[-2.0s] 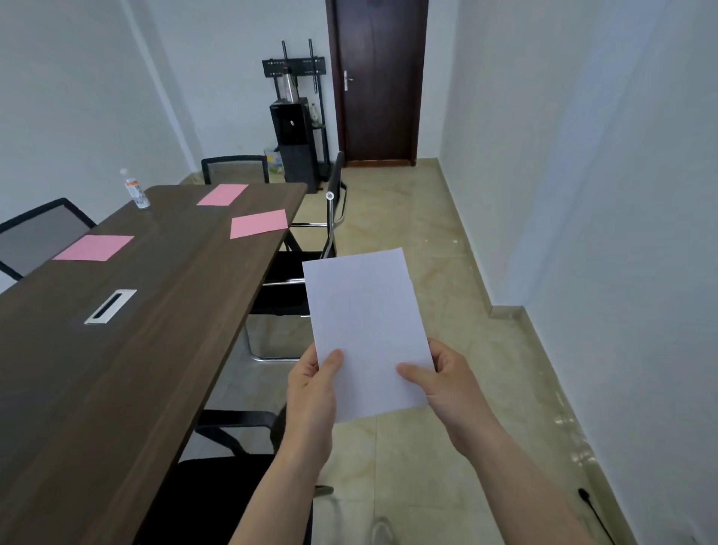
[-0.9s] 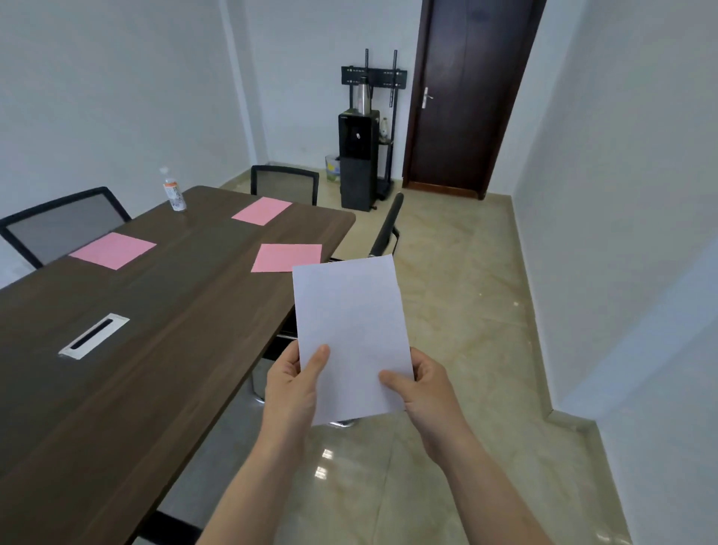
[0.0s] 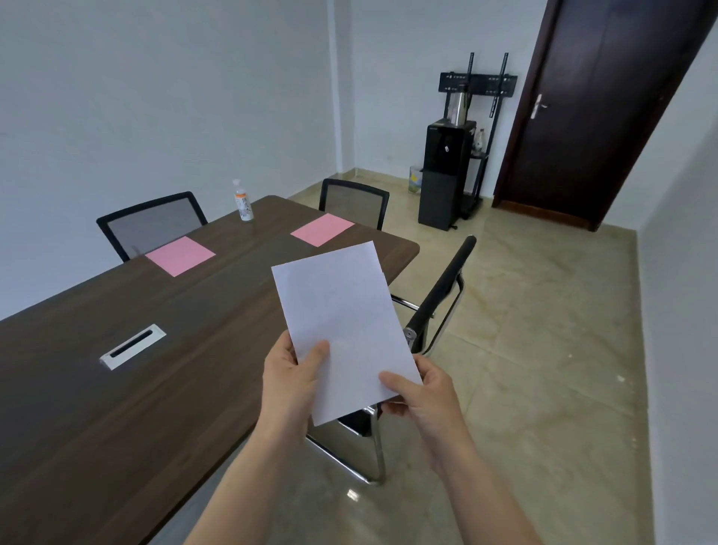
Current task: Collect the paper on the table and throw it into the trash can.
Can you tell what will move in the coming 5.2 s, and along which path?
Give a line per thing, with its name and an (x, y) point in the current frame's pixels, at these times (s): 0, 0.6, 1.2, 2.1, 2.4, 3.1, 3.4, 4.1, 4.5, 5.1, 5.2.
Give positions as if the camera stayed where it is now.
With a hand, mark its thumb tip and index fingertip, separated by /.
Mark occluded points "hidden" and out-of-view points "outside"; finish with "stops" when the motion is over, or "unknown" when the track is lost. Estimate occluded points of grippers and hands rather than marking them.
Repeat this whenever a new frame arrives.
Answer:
small white paper sheet: (342, 330) (290, 268) (320, 280) (341, 297) (347, 302) (326, 286) (326, 264) (410, 248) (494, 243) (539, 253) (541, 236)
pink paper sheet: (333, 289) (333, 289) (333, 289) (333, 289) (340, 295) (321, 277) (324, 252) (407, 234) (486, 238) (537, 256) (543, 240)
left hand: (321, 342)/(319, 329) (282, 283)/(281, 274) (294, 286)/(294, 296) (327, 307)/(319, 296) (327, 312)/(324, 303) (312, 294)/(314, 302) (314, 264)/(312, 257) (403, 241)/(401, 239) (486, 234)/(482, 232) (517, 237)/(517, 231) (519, 228)/(516, 223)
right hand: (383, 379)/(387, 368) (311, 303)/(314, 291) (347, 293)/(353, 288) (363, 306)/(370, 308) (368, 314)/(367, 312) (351, 303)/(351, 297) (351, 293)/(355, 279) (440, 277)/(449, 264) (524, 267)/(529, 255) (564, 264)/(565, 253) (565, 250)/(566, 240)

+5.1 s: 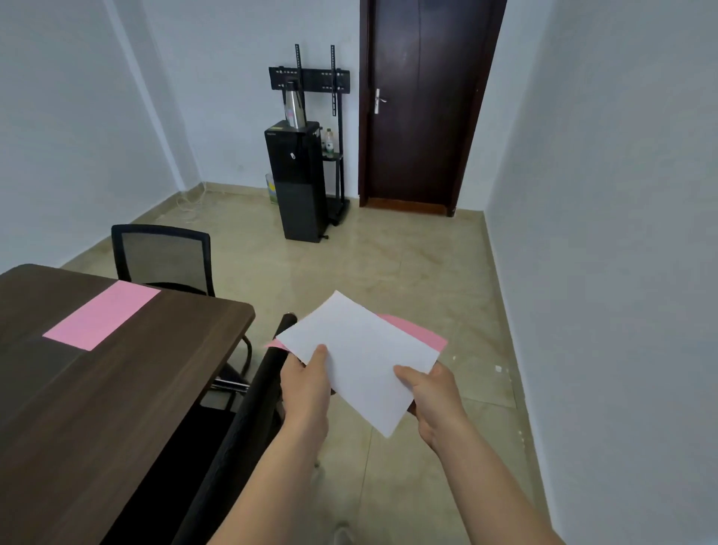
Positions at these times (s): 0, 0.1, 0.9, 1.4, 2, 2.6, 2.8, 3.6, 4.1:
small white paper sheet: (361, 358) (363, 321) (360, 219) (333, 194) (252, 186) (178, 215) (163, 218) (116, 262) (115, 302)
pink paper sheet: (365, 351) (370, 313) (354, 204) (324, 182) (238, 177) (162, 208) (150, 208) (99, 252) (95, 292)
left hand: (325, 341)/(325, 329) (330, 316)/(328, 305) (341, 227)/(339, 221) (321, 207)/(319, 206) (244, 206)/(242, 205) (175, 233)/(172, 232) (147, 239)/(147, 241) (92, 297)/(99, 299) (91, 330)/(68, 340)
right hand: (397, 366)/(396, 347) (397, 337)/(396, 320) (390, 224)/(383, 216) (357, 195)/(352, 189) (281, 188)/(272, 177) (214, 210)/(200, 205) (196, 210)/(182, 207) (147, 248)/(137, 249) (143, 286)/(138, 285)

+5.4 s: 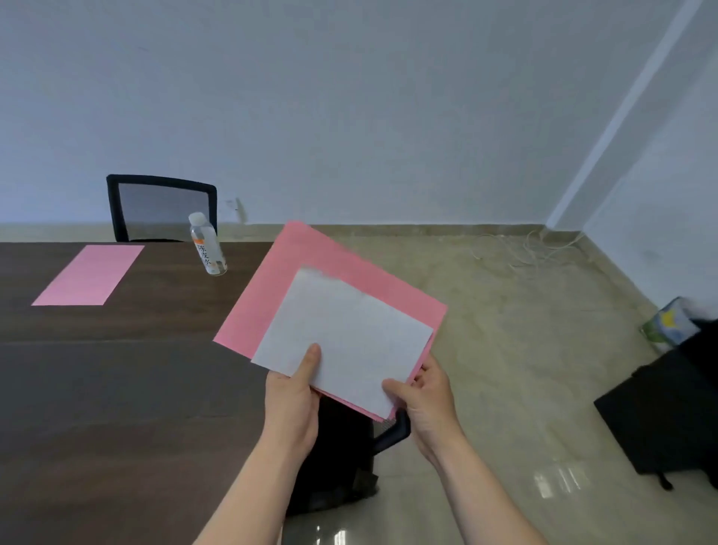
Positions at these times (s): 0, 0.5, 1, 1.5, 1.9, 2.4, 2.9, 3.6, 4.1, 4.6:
small white paper sheet: (343, 340) (486, 340) (476, 277) (472, 239) (492, 185) (471, 163) (399, 126) (357, 119) (337, 99) (301, 98)
pink paper sheet: (331, 319) (475, 313) (468, 256) (463, 222) (483, 168) (466, 148) (395, 115) (353, 112) (331, 90) (294, 91)
pink paper sheet: (332, 323) (481, 318) (475, 254) (467, 218) (488, 164) (467, 146) (396, 113) hidden hidden hidden
left hand: (320, 349)/(314, 331) (464, 335)/(453, 312) (457, 273)/(439, 253) (446, 236)/(445, 222) (483, 191)/(466, 186) (459, 153)/(437, 158) (391, 124)/(376, 123) (348, 117)/(338, 111) (335, 98)/(323, 99) (303, 99)/(291, 98)
right hand: (389, 386)/(398, 354) (526, 369)/(532, 338) (510, 295)/(515, 272) (502, 243)/(496, 234) (522, 194)/(518, 184) (505, 157)/(494, 151) (437, 104)/(421, 119) (388, 105)/(378, 109) (356, 97)/(350, 95) (317, 97)/(312, 92)

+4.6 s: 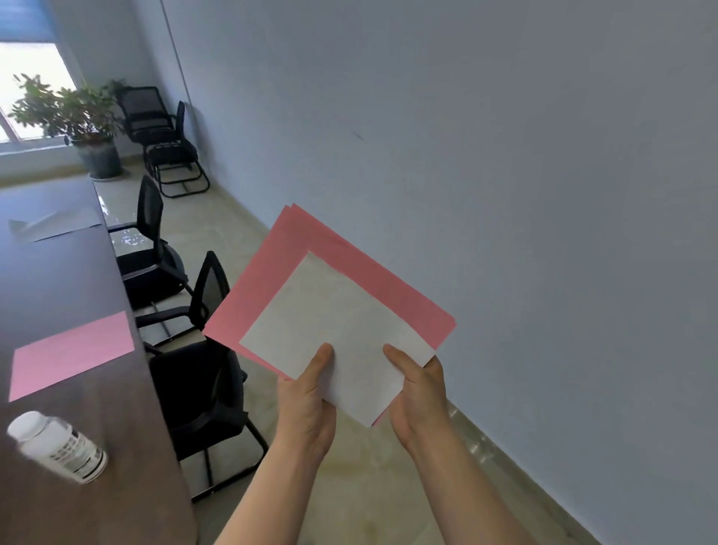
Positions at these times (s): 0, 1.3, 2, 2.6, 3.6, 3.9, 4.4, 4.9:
small white paper sheet: (337, 335) (219, 205) (145, 243) (91, 326) (115, 334) (119, 299) (159, 203) (209, 170)
pink paper sheet: (330, 316) (209, 193) (128, 237) (79, 323) (107, 332) (110, 297) (141, 197) (197, 160)
pink paper sheet: (72, 353) (72, 353) (72, 353) (72, 353) (103, 332) (105, 292) hidden hidden
left hand: (329, 345)/(317, 323) (218, 215)/(206, 209) (71, 247)/(55, 257) (33, 351)/(31, 356) (73, 356)/(65, 356) (68, 315)/(52, 333) (109, 197)/(113, 210) (195, 165)/(188, 174)
right hand: (382, 348)/(386, 328) (251, 211)/(248, 200) (166, 240)/(162, 231) (114, 314)/(109, 307) (147, 320)/(138, 316) (151, 287)/(142, 280) (188, 212)/(183, 202) (235, 174)/(234, 167)

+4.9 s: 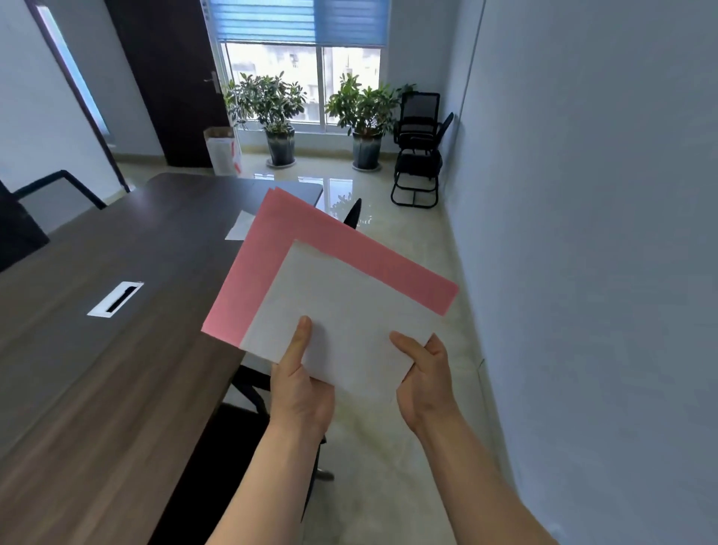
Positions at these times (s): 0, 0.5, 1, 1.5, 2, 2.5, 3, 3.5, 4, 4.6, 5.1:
small white paper sheet: (340, 319) (338, 270) (324, 229) (338, 209) (347, 188) (327, 179) (291, 181) (277, 218) (288, 233) (290, 219) (289, 135)
pink paper sheet: (330, 294) (330, 250) (315, 216) (329, 197) (340, 180) (319, 172) (285, 176) (272, 214) (285, 230) (284, 216) (280, 127)
large white paper sheet: (241, 227) (241, 227) (241, 227) (241, 227) (241, 227) (241, 227) (241, 227) (241, 227) (277, 227) (278, 214) (275, 127)
left hand: (308, 318)/(310, 308) (320, 267)/(310, 257) (304, 231)/(301, 224) (306, 207)/(304, 202) (318, 188)/(323, 193) (299, 175)/(298, 177) (267, 178)/(266, 175) (257, 221)/(256, 223) (268, 233)/(265, 236) (278, 216)/(278, 225) (273, 131)/(265, 128)
right hand: (386, 340)/(390, 325) (372, 284)/(372, 274) (354, 241)/(353, 230) (362, 213)/(361, 202) (366, 193)/(369, 185) (342, 179)/(343, 174) (309, 188)/(306, 184) (296, 221)/(293, 217) (303, 232)/(309, 232) (308, 216)/(302, 211) (314, 145)/(310, 134)

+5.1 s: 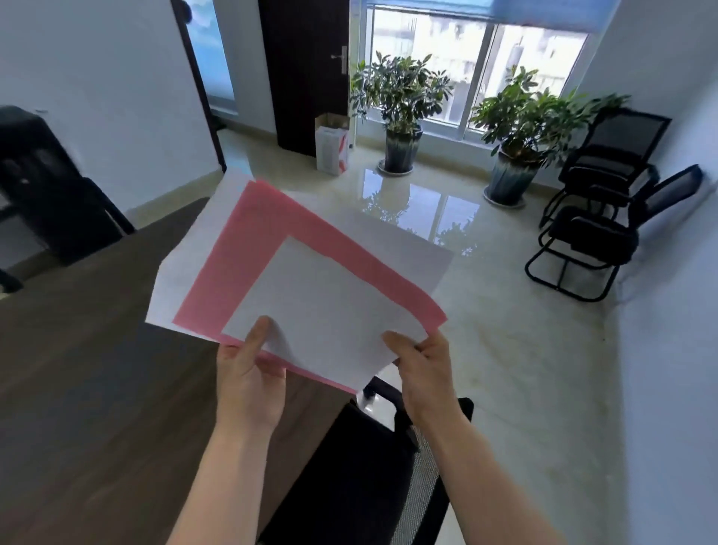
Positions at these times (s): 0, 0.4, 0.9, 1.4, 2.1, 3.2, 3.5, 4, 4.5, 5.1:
small white paper sheet: (323, 314) (341, 278) (339, 267) (363, 263) (353, 254) (436, 278) (543, 309) (573, 280) (498, 209) (435, 163)
pink paper sheet: (305, 288) (320, 242) (324, 216) (345, 211) (344, 209) (440, 253) (540, 283) (570, 258) (493, 195) (429, 151)
large white paper sheet: (297, 275) (320, 226) (320, 198) (343, 193) (338, 194) (449, 248) (556, 280) (584, 246) (500, 178) (430, 137)
left hand: (269, 313)/(256, 292) (273, 278)/(248, 242) (269, 260)/(243, 212) (286, 240)/(268, 202) (338, 254)/(303, 220) (430, 280)/(404, 254) (502, 280)/(481, 265) (532, 262)/(512, 250) (480, 198)/(457, 200) (430, 156)/(415, 158)
right hand: (387, 340)/(387, 312) (418, 306)/(429, 269) (452, 279)/(465, 238) (496, 259)/(504, 236) (453, 267)/(467, 248) (514, 306)/(526, 287) (609, 321)/(622, 298) (630, 297)/(637, 279) (539, 211)/(545, 196) (465, 165)/(464, 155)

